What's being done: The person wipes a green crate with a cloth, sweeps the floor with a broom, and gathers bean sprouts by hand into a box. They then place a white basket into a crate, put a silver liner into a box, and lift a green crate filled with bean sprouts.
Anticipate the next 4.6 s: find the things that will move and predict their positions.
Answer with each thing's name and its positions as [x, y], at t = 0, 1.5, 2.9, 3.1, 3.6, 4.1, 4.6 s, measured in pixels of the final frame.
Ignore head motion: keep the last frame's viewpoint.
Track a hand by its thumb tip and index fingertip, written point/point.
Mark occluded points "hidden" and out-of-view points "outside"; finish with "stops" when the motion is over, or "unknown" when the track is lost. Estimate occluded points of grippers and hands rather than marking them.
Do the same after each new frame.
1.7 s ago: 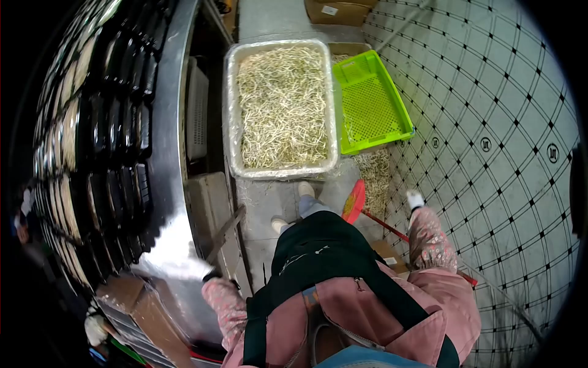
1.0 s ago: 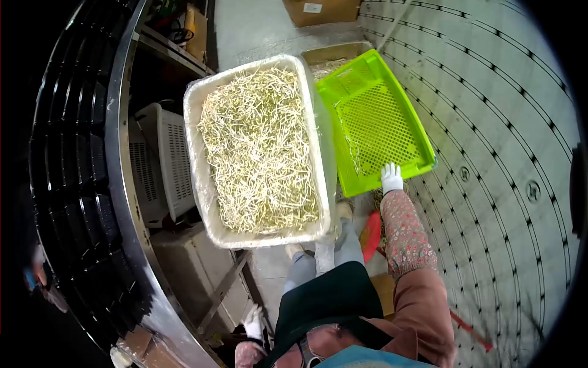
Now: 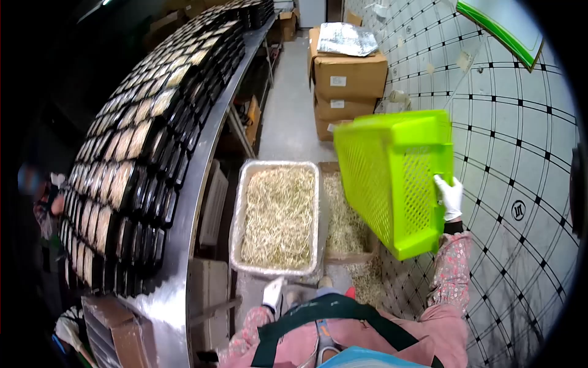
green plastic crate: [397, 179] [335, 227] [334, 241] [341, 230] [326, 243] [369, 205] [302, 216]
left hand: [282, 283]/[283, 278] [279, 252]/[294, 250] [289, 264]/[299, 268] [299, 249]/[308, 250] [285, 268]/[299, 270] [311, 237]/[320, 235] [259, 286]/[265, 285]
right hand: [436, 177]/[436, 175] [379, 286]/[368, 277] [371, 293]/[357, 287] [383, 286]/[370, 280] [374, 292]/[359, 292] [424, 256]/[405, 254] [307, 277]/[309, 271]

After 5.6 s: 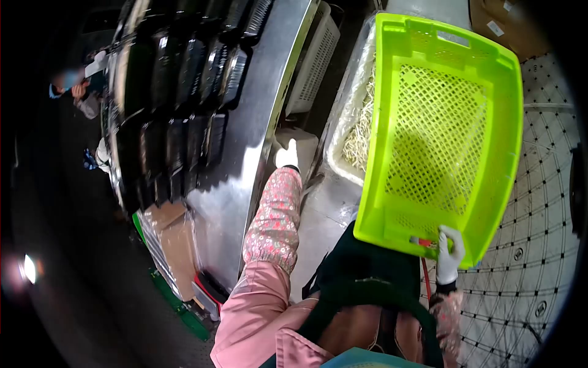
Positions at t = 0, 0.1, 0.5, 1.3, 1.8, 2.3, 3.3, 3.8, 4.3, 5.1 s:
green plastic crate: [435, 140] [435, 133] [434, 129] [439, 127] [436, 123] [436, 127] [440, 149] [443, 149] [440, 162] [442, 174]
reddish-brown cloth: hidden hidden [309, 120] [474, 110] [427, 60] [414, 77] [459, 105] [465, 109] [464, 184] [389, 208]
left hand: [294, 143]/[273, 141] [290, 122]/[268, 122] [291, 125]/[290, 127] [382, 154]/[374, 129] [378, 161]/[375, 138] [382, 161]/[379, 140] [383, 178]/[380, 156] stops
right hand: [443, 236]/[444, 231] [440, 233]/[442, 228] [422, 215]/[423, 208] [478, 106]/[488, 96] [407, 64]/[404, 60] [398, 76]/[396, 70] [454, 115]/[466, 98] [471, 119]/[472, 113] [463, 205]/[469, 196] [394, 228]/[395, 226]

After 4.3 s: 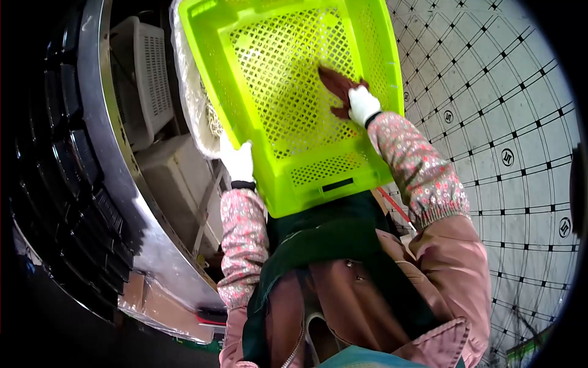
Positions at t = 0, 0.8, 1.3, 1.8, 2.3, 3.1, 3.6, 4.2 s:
green plastic crate: [296, 87] [306, 96] [310, 91] [312, 97] [313, 93] [310, 96] [314, 98] [315, 101]
reddish-brown cloth: [341, 88] [281, 157] [286, 111] [291, 153] [350, 84] [352, 122] [349, 143] [351, 130]
left hand: [247, 144]/[232, 125] [252, 143]/[235, 125] [272, 156]/[251, 139] [266, 162]/[256, 145] [268, 172]/[253, 155] [263, 176]/[253, 160] stops
right hand: [352, 108]/[355, 96] [297, 170]/[298, 167] [290, 133]/[291, 128] [284, 183]/[285, 177] [322, 118]/[326, 117] [355, 142]/[361, 138] [352, 152]/[355, 155] [365, 147]/[371, 139]

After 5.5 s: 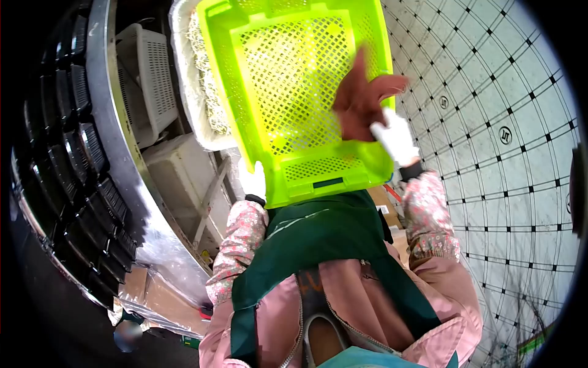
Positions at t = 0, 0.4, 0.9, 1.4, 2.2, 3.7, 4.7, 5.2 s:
green plastic crate: [298, 87] [298, 83] [299, 86] [302, 84] [310, 76] [312, 81] hidden hidden
reddish-brown cloth: [364, 101] [275, 149] [310, 73] [322, 19] [285, 98] hidden hidden hidden
left hand: [258, 164]/[248, 154] [260, 167]/[250, 158] [261, 168]/[250, 159] [263, 166]/[252, 158] [250, 170]/[215, 153] [186, 127]/[174, 129] unknown
right hand: [375, 125]/[381, 113] [284, 165]/[287, 157] [298, 91]/[300, 81] [314, 22]/[323, 21] [289, 93]/[270, 102] [373, 173]/[381, 172] unknown

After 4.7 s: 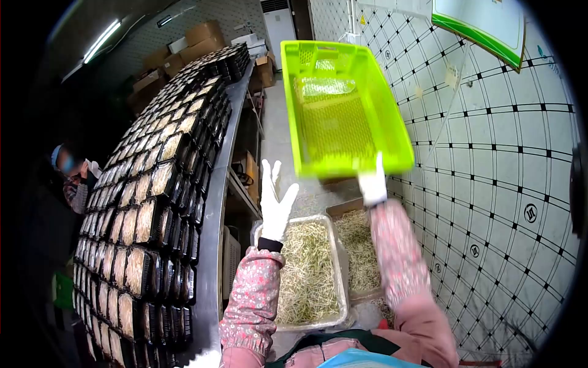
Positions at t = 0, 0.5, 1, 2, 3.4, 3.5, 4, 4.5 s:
green plastic crate: [342, 110] [323, 77] [323, 77] [323, 77] hidden hidden hidden hidden
red broom: [383, 324] [383, 324] [383, 324] [383, 324] outside outside outside outside
left hand: [297, 190]/[268, 163] [299, 340]/[297, 338] [293, 330]/[290, 326] [273, 314]/[272, 311] outside outside outside outside
right hand: [381, 157]/[372, 151] [360, 250]/[357, 251] [396, 300]/[396, 301] outside outside outside unknown

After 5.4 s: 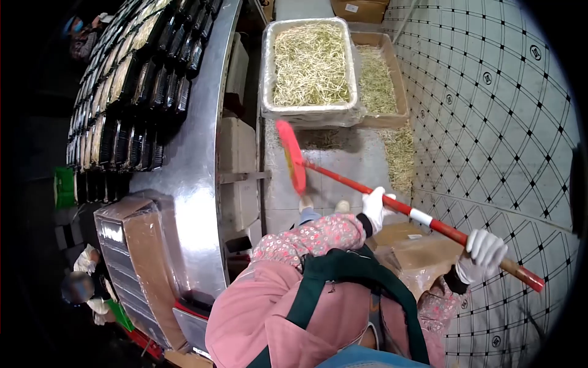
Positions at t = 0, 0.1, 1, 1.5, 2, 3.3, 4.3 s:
red broom: [400, 207] [392, 189] [416, 213] [454, 222] [421, 219] [335, 197] [300, 158]
left hand: [383, 186]/[382, 189] [377, 175]/[375, 177] [404, 199]/[406, 203] [458, 205]/[456, 208] [422, 200]/[421, 204] [302, 172]/[305, 175] [281, 220]/[279, 215]
right hand: [503, 242]/[485, 260] [484, 222]/[468, 240] [514, 239]/[502, 253] [532, 313]/[513, 321] [492, 281]/[478, 281] [343, 232]/[339, 204] [291, 178]/[293, 169]

